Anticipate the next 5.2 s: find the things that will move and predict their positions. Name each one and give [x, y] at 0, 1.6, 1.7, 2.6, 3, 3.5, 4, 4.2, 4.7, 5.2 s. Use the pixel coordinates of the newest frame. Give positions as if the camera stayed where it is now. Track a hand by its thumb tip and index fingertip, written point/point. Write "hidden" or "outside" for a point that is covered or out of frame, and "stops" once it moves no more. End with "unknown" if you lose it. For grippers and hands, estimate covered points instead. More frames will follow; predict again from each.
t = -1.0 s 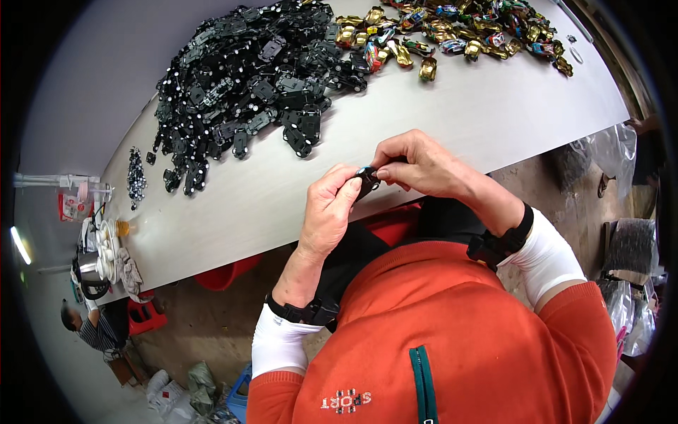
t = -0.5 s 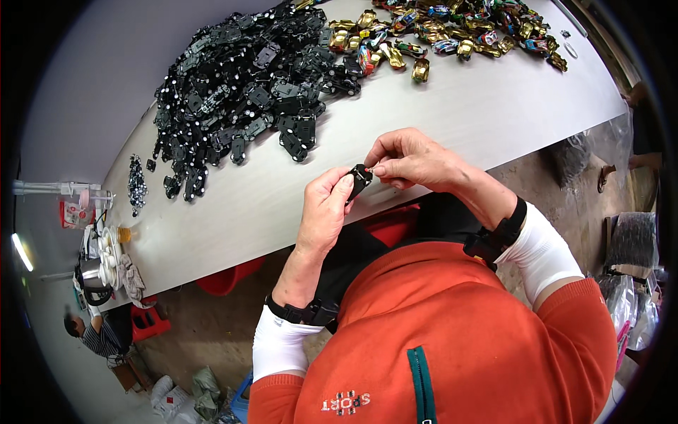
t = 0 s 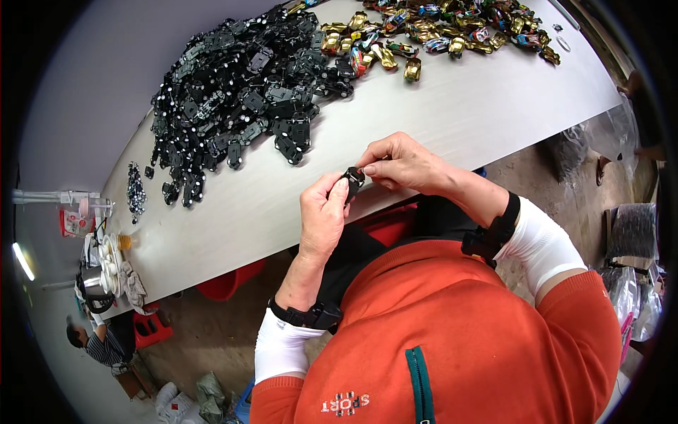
gold toy car shell with green markings: [412, 69] [405, 79] [401, 82] [395, 91] [392, 90] [338, 134] [328, 141] [321, 148] [316, 159] [321, 166]
black toy car chassis: [287, 147] [287, 147] [287, 147] [313, 162] [314, 162] [312, 154] [319, 154] [319, 151] [321, 162] [325, 164]
left hand: [347, 179]/[355, 176] [318, 200]/[315, 196] [292, 176]/[287, 175] [303, 166]/[311, 145] [304, 163]/[319, 139] [307, 160]/[307, 141] [321, 161]/[312, 140] [332, 161]/[315, 135] [338, 170]/[320, 140] [343, 174]/[326, 138]
right hand: [367, 168]/[366, 173] [418, 80]/[417, 71] [417, 80]/[416, 72] [400, 106]/[414, 90] [401, 102]/[403, 89] [346, 144]/[349, 139] [343, 157]/[347, 144] [343, 162]/[347, 144] [351, 167]/[315, 136] [359, 174]/[319, 145]

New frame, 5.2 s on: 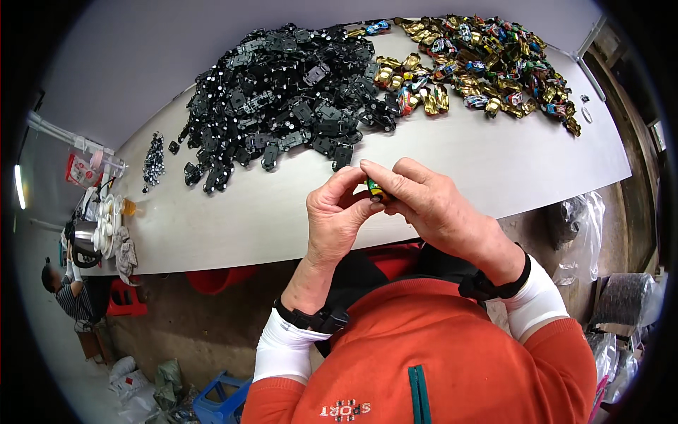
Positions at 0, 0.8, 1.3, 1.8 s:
left hand: [380, 202]/[372, 166] [358, 182]/[364, 182] [367, 182]/[368, 179] [370, 183]/[369, 180]
right hand: [394, 205]/[370, 171] [399, 196]/[388, 196] stops

